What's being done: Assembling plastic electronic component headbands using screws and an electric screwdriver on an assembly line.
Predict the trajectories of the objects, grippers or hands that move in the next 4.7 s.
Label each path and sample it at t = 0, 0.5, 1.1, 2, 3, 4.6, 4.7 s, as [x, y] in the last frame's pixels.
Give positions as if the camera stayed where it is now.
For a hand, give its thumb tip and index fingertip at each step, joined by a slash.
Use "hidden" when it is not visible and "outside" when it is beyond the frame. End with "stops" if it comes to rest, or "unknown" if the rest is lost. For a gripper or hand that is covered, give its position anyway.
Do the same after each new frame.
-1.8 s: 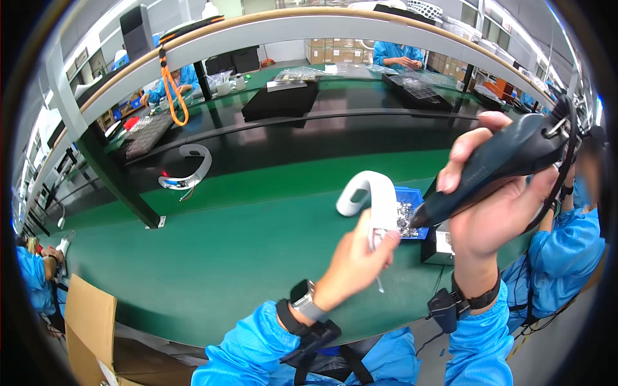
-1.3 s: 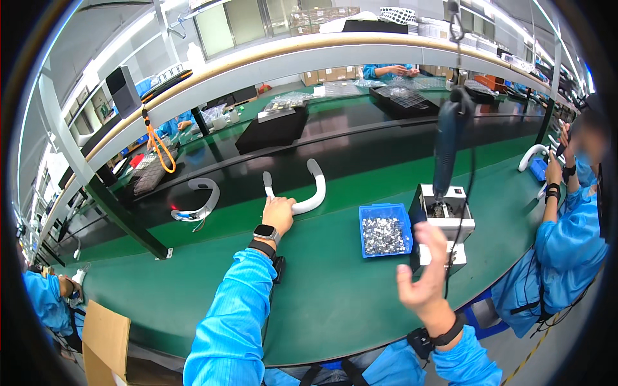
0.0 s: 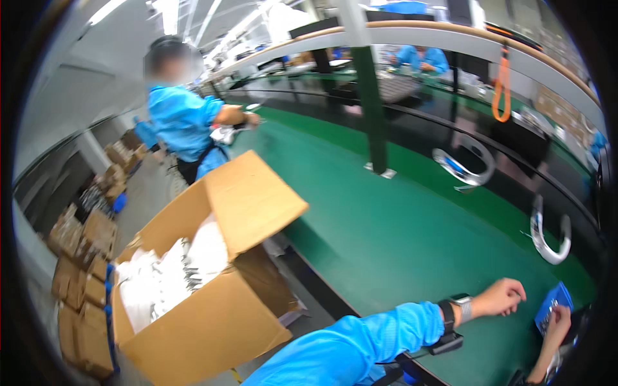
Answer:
small metal clip: hidden hidden hidden [550, 304] hidden [507, 281] [507, 281]
left hand: [517, 298]/[520, 300] [513, 294]/[516, 298] [516, 293]/[515, 302] [510, 297]/[511, 302] [502, 288]/[502, 283] [504, 283]/[507, 278] [505, 284]/[507, 280]
right hand: [555, 315]/[556, 311] [553, 311]/[555, 307] [552, 314]/[553, 308] [546, 301]/[550, 290] [529, 278]/[512, 268] [506, 287]/[508, 282] [507, 287]/[508, 282]

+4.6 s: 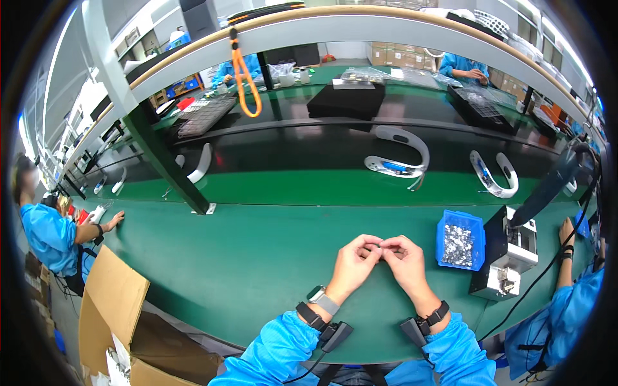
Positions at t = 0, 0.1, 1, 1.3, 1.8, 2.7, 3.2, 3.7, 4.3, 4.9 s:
white curved plastic headband: [199, 172] [199, 172] [199, 172] [199, 172] [199, 172] [199, 172] [199, 172] [262, 174] [363, 191] [449, 257]
small metal clip: [380, 245] [381, 245] [377, 246] [373, 246] [376, 247] [376, 248] hidden hidden [414, 252] [438, 291]
left hand: [378, 249]/[379, 242] [381, 249]/[381, 244] [377, 250]/[378, 238] [372, 250]/[374, 241] [376, 251]/[377, 241] [375, 250]/[377, 240] [312, 198]/[309, 182] [253, 182]/[253, 174] [358, 203]/[364, 197] [431, 282]/[439, 258]
right hand: [384, 251]/[383, 246] [385, 250]/[384, 245] [382, 250]/[380, 244] [379, 249]/[377, 245] [381, 251]/[379, 246] [380, 251]/[378, 246] [382, 251]/[380, 245] [379, 250]/[377, 245] [417, 251]/[426, 247] [443, 309]/[450, 300]

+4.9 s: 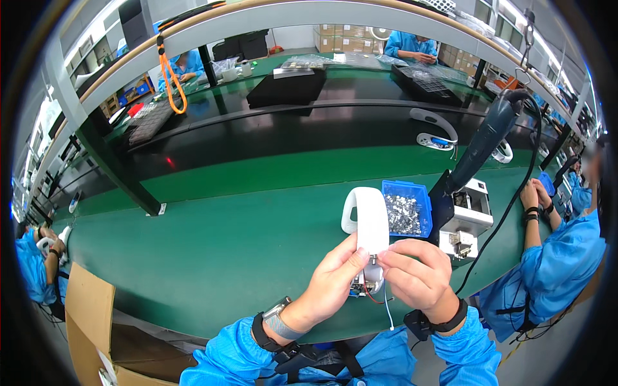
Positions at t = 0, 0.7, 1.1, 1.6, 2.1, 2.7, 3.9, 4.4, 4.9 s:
dark electric screwdriver: [483, 143] [483, 143] [475, 148] [515, 217] [509, 228] [508, 219] [494, 186] [487, 197] [481, 193]
white curved plastic headband: [372, 220] [368, 226] [391, 248] [436, 233] [412, 227] [394, 226] [392, 224] [387, 227] [391, 232]
left hand: [365, 250]/[374, 226] [372, 249]/[383, 236] [376, 267]/[387, 253] [382, 251]/[391, 236] [382, 251]/[388, 238] [384, 246]/[391, 235] [387, 249]/[396, 238] stops
right hand: [384, 277]/[388, 266] [409, 251]/[432, 232] [504, 127]/[477, 105] [499, 208]/[503, 196] [500, 211]/[507, 203] [512, 197]/[507, 183] [576, 199]/[454, 129] [566, 208]/[411, 160] [561, 199]/[421, 175]

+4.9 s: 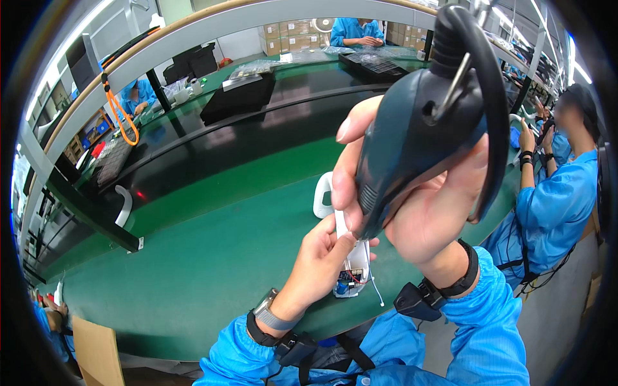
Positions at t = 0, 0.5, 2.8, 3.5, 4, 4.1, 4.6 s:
dark electric screwdriver: [410, 145] [489, 184] [475, 185] [498, 166] [464, 165] [463, 168] [449, 161]
white curved plastic headband: [338, 212] [344, 210] [344, 207] [347, 204] [347, 200] stops
left hand: [353, 233]/[361, 217] [356, 237]/[363, 222] [360, 238]/[365, 219] [371, 246]/[372, 221] stops
right hand: [519, 130]/[345, 145] [527, 192]/[479, 152] [511, 183]/[468, 158] [575, 159]/[509, 95] [545, 155]/[450, 105] [546, 163]/[449, 110] [540, 165]/[393, 120]

